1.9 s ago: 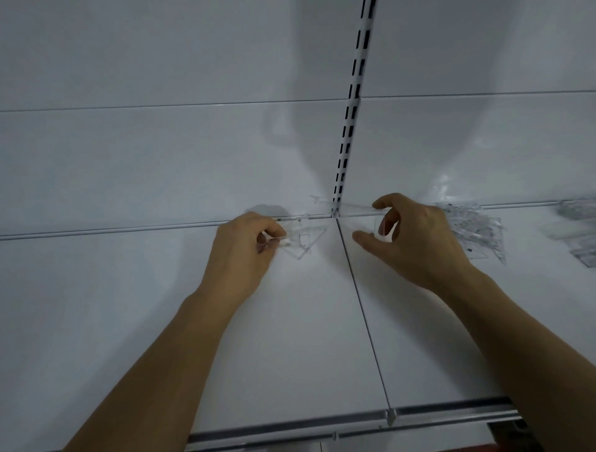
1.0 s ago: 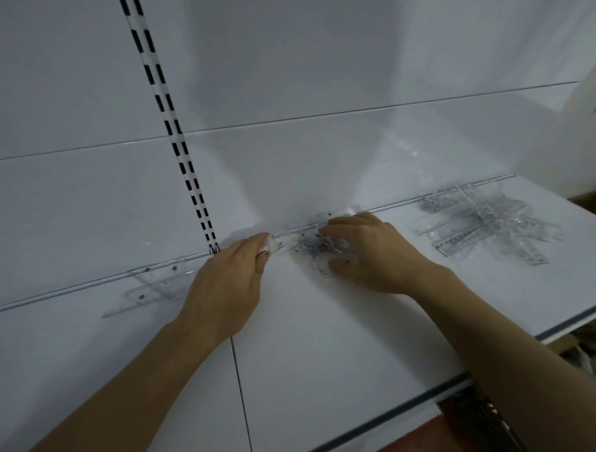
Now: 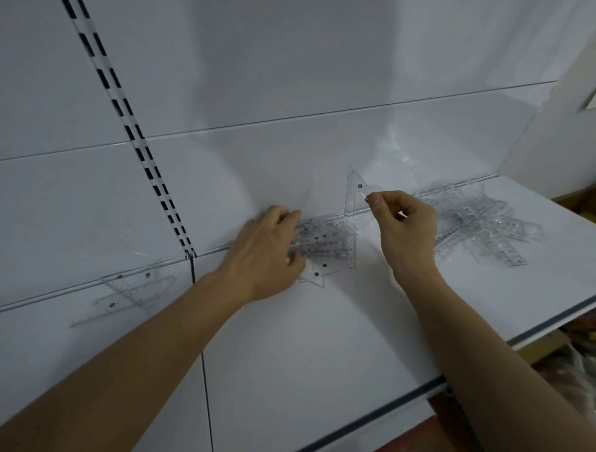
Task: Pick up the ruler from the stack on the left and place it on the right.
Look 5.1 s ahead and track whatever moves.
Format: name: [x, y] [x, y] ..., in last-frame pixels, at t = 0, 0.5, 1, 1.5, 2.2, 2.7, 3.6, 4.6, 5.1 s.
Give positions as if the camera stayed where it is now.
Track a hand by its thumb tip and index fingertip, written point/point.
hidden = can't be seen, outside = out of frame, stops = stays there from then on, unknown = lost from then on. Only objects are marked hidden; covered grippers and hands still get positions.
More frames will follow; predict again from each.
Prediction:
clear plastic triangle ruler: [358, 194] [206, 258] [155, 289] hidden hidden hidden hidden hidden hidden
left hand: [299, 249]/[296, 213] [92, 322]/[81, 280] outside unknown
right hand: [372, 193]/[368, 201] [207, 249]/[213, 261] [145, 335]/[148, 317] outside unknown

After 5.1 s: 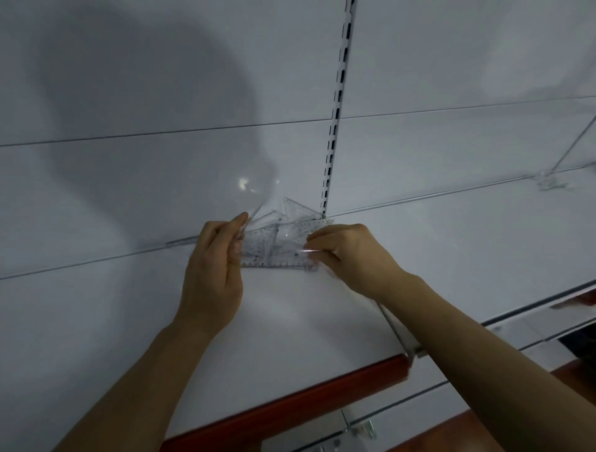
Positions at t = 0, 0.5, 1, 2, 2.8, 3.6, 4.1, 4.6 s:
clear plastic triangle ruler: [253, 214] [445, 238] outside [567, 174] hidden hidden hidden hidden
clear plastic triangle ruler: [298, 244] [485, 233] outside [584, 174] hidden hidden hidden hidden
left hand: [234, 238]/[244, 213] [409, 251]/[437, 221] outside [563, 170]/[555, 166] [529, 220]/[480, 201] [285, 274]/[256, 245] [251, 246]/[255, 225] [276, 242]/[281, 236]
right hand: [312, 251]/[308, 248] [517, 242]/[504, 239] outside outside [576, 201]/[558, 185] [353, 256]/[332, 216] [309, 240]/[299, 237] [314, 222]/[305, 230]

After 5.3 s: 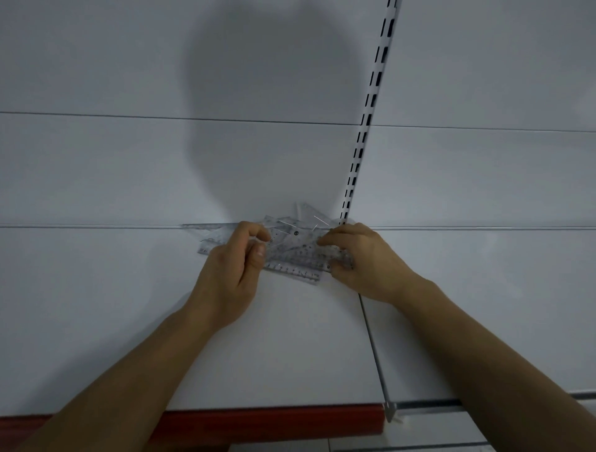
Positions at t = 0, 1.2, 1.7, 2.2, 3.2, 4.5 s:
clear plastic triangle ruler: [284, 235] outside outside outside hidden hidden
clear plastic triangle ruler: [321, 244] outside outside hidden hidden hidden
left hand: [260, 245]/[268, 242] outside outside outside [460, 250]/[420, 214] [216, 228]/[233, 220]
right hand: [335, 262]/[320, 243] outside outside outside [535, 249]/[513, 213] [268, 267]/[264, 248]

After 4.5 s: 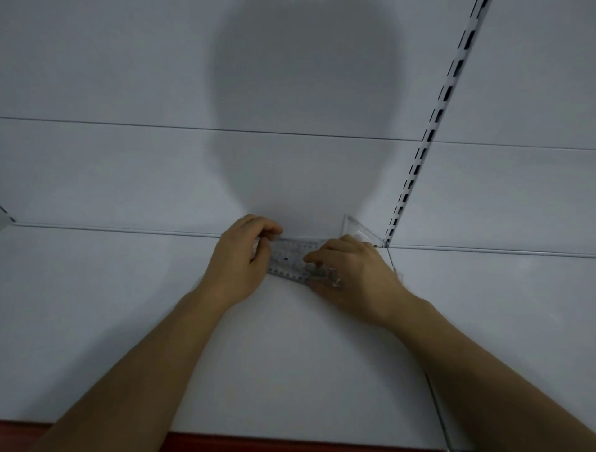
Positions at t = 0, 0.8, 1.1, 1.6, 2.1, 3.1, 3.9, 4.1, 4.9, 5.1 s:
clear plastic triangle ruler: hidden [305, 235] [293, 229] [280, 221] [481, 265] outside hidden hidden hidden hidden
clear plastic triangle ruler: hidden hidden [319, 257] [322, 237] [527, 250] outside outside outside hidden hidden
left hand: [259, 239]/[277, 232] [282, 231]/[289, 237] [263, 220]/[275, 224] [248, 221]/[260, 214] [440, 265]/[466, 247] outside outside outside outside [517, 290]/[480, 250]
right hand: [310, 283]/[307, 262] [338, 247]/[330, 226] [322, 274]/[312, 264] [346, 229]/[339, 230] [557, 238]/[550, 272] outside outside outside outside outside

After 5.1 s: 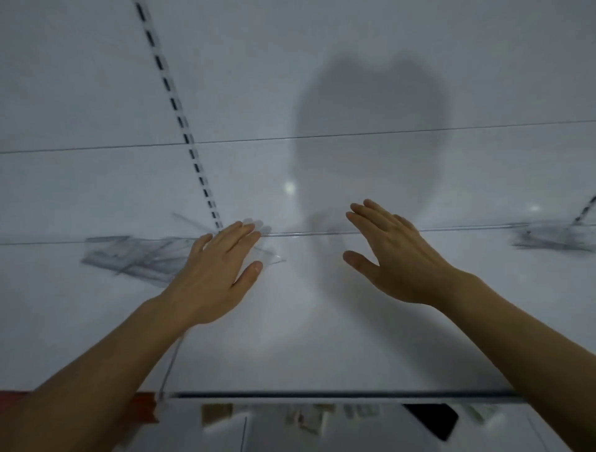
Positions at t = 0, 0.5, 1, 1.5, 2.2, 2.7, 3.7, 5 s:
clear plastic triangle ruler: [265, 257] [250, 252] [251, 245] [232, 245] [135, 216] [154, 245] [311, 214] [539, 232]
clear plastic triangle ruler: hidden hidden hidden hidden [172, 253] [190, 253] [341, 240] [571, 231]
left hand: [256, 262]/[258, 233] [144, 263]/[163, 236] [158, 256]/[178, 240] [140, 246]/[158, 228] [112, 224]/[116, 225] [127, 236]/[133, 235] [309, 232]/[309, 250] [534, 251]/[543, 233]
right hand: [345, 249]/[350, 208] [228, 263]/[250, 236] [234, 253]/[255, 240] [236, 230]/[227, 229] [163, 264]/[180, 243] [177, 272]/[202, 241] [377, 254]/[367, 254] [581, 240]/[582, 235]

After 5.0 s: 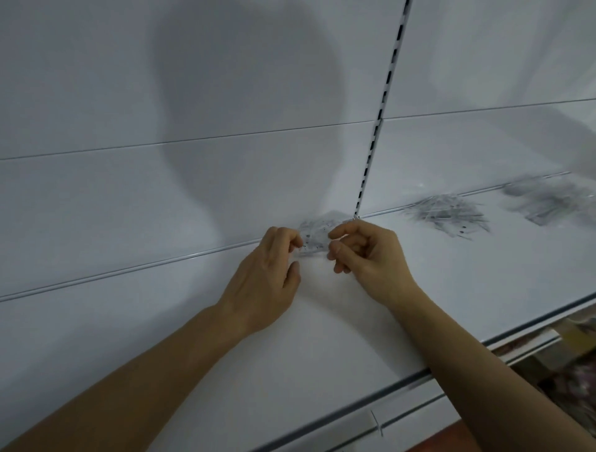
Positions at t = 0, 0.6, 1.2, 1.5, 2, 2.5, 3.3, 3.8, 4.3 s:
left hand: [296, 264]/[299, 244] [259, 284]/[257, 250] outside outside outside outside outside outside outside
right hand: [334, 244]/[333, 240] [336, 227]/[352, 238] outside outside outside outside outside outside outside

